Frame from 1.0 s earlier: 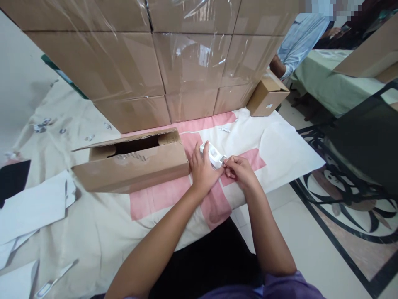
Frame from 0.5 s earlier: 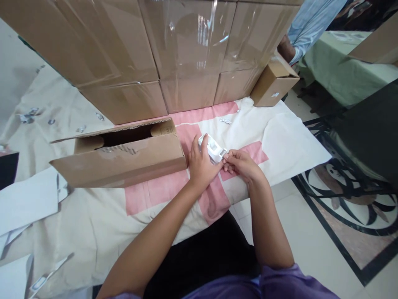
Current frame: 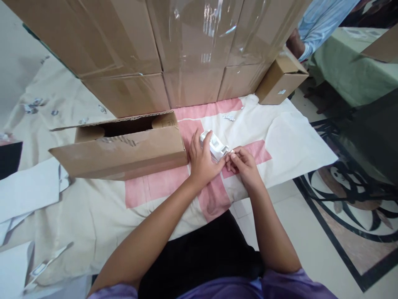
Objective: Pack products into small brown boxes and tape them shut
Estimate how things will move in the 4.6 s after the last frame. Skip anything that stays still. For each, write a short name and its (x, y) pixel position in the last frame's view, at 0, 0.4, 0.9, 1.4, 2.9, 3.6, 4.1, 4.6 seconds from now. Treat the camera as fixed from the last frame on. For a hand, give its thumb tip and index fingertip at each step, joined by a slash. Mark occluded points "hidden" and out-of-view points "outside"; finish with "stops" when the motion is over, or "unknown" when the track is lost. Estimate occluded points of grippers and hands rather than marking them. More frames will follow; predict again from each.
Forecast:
small brown cardboard box: (121, 149) (121, 149) (103, 152) (134, 147) (133, 143) (138, 141) stops
strip of clear tape: (229, 152) (228, 157) (171, 118) (150, 122) (158, 128) stops
plain white paper sheet: (14, 270) (14, 270) (14, 270) (14, 270) (14, 270) outside outside outside
left hand: (225, 155)/(212, 133) (229, 158)/(227, 157) (163, 113)/(171, 121) (149, 114)/(152, 122) outside (24, 244)/outside (23, 255)/outside outside
right hand: (230, 155)/(230, 158) (227, 160)/(225, 160) (191, 160)/(204, 119) (164, 141)/(162, 119) (164, 149)/(169, 112) (165, 146)/(171, 112) stops

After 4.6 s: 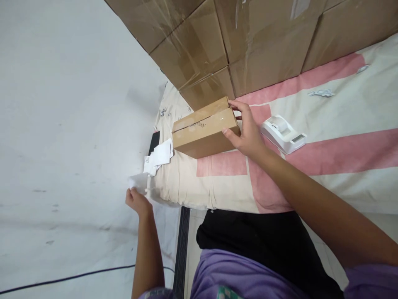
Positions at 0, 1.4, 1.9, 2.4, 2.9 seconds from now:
sheet of blue-bordered labels: hidden (156, 153) (133, 149) (127, 142) (120, 143)
left hand: (135, 188)/(138, 183) (154, 155)/(156, 160) (124, 147)/(127, 145) (115, 147)/(111, 144) (109, 150)/(107, 147)
right hand: (222, 131)/(229, 102) (221, 129)/(226, 103) (223, 129)/(226, 102) (223, 128)/(227, 102) (223, 135)/(225, 111)

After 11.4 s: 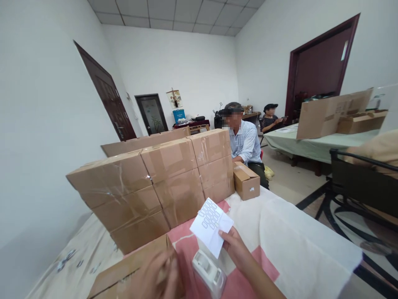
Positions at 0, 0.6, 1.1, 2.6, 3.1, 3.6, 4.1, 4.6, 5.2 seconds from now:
sheet of blue-bordered labels: (211, 227) (180, 250) (177, 240) (180, 245) (172, 241) (166, 243) (159, 244) (158, 250) (161, 250)
left hand: (180, 252)/(178, 234) (197, 226)/(209, 225) (201, 229)/(206, 224) (209, 230)/(211, 233) (197, 223)/(201, 226) (192, 217)/(193, 230) (186, 216)/(193, 219) (179, 229)/(186, 226) (196, 225)/(199, 227)
right hand: (219, 230)/(215, 221) (222, 237)/(215, 234) (213, 232)/(210, 230) (212, 238)/(214, 242) (210, 240)/(215, 245) (208, 243)/(215, 250) (210, 239)/(217, 246) stops

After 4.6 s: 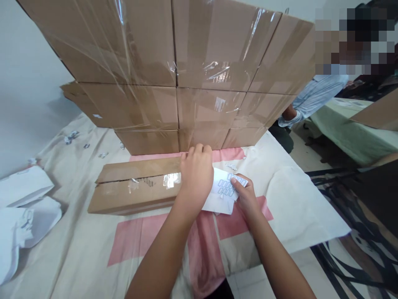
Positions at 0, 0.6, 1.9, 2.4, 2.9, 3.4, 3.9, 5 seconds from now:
sheet of blue-bordered labels: (223, 192) (223, 192) (224, 201) (233, 199) (234, 184) (238, 232) stops
small sticker label: hidden hidden hidden (238, 182) (236, 170) (230, 172) (241, 181) (250, 185)
left hand: (203, 159)/(210, 158) (231, 164)/(231, 166) (231, 177)/(231, 182) (238, 179)/(237, 184) (230, 169)/(230, 170) (228, 169)/(231, 154) (238, 180)/(246, 170) (253, 182)/(245, 192)
right hand: (231, 178)/(232, 185) (231, 176)/(232, 183) (232, 181)/(231, 187) (241, 184)/(240, 192) (249, 175)/(245, 181) (233, 183)/(237, 165) (235, 184)/(231, 187) (248, 184)/(246, 193)

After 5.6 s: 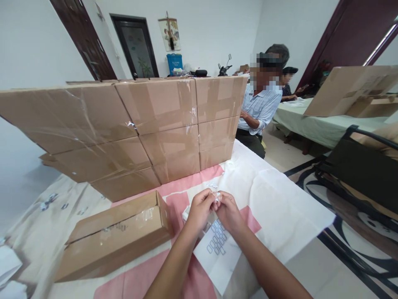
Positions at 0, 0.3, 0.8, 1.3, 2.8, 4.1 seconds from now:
sheet of blue-bordered labels: (218, 252) (218, 252) (217, 253) (216, 203) (216, 194) (194, 213)
small sticker label: (216, 198) (203, 193) (198, 187) (207, 194) hidden (165, 203)
left hand: (216, 192)/(212, 202) (203, 185)/(198, 197) (200, 184)/(197, 197) (209, 194)/(206, 203) (215, 189)/(212, 186) (160, 207)/(164, 213)
right hand: (217, 197)/(221, 206) (219, 194)/(221, 205) (213, 225)/(209, 201) (221, 184)/(228, 177) (226, 179)/(227, 179) (169, 205)/(167, 208)

